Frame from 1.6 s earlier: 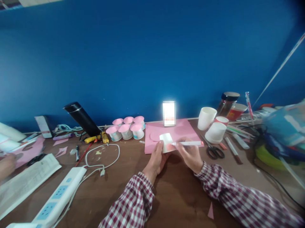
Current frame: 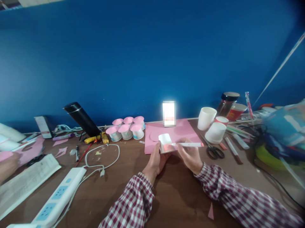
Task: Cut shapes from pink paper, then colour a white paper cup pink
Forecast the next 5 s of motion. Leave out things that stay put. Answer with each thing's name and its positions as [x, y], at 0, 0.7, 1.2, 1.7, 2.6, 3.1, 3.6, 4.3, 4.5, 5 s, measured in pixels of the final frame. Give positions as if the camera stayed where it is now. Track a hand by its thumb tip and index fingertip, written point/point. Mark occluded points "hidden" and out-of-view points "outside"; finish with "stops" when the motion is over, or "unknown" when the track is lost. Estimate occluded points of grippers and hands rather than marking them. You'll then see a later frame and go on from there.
right hand: [177, 143]/[176, 144] [177, 143]/[176, 144] [177, 143]/[177, 145] [176, 144]/[176, 145] [175, 146]/[175, 146] [176, 145]/[176, 146] [175, 145]/[175, 146] [174, 148]/[174, 148] [175, 146]/[175, 147] [173, 150]/[174, 149]

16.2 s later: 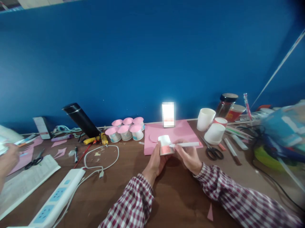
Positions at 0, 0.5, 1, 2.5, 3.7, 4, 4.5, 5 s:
right hand: [175, 144]/[174, 145] [182, 138]/[179, 137] [176, 143]/[173, 139] [177, 142]/[177, 143] [175, 144]/[176, 145] [178, 142]/[177, 143] [174, 146]/[174, 148] [174, 147]/[173, 147]

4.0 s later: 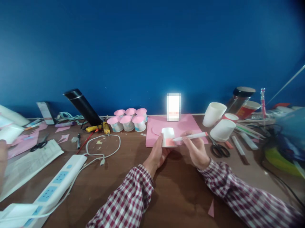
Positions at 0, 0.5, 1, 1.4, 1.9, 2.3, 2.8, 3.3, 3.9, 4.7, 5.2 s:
right hand: [183, 136]/[183, 137] [179, 140]/[178, 141] [179, 141]/[178, 140] [179, 141]/[178, 141] [180, 140]/[179, 141] [181, 138]/[180, 140] [184, 136]/[182, 138] stops

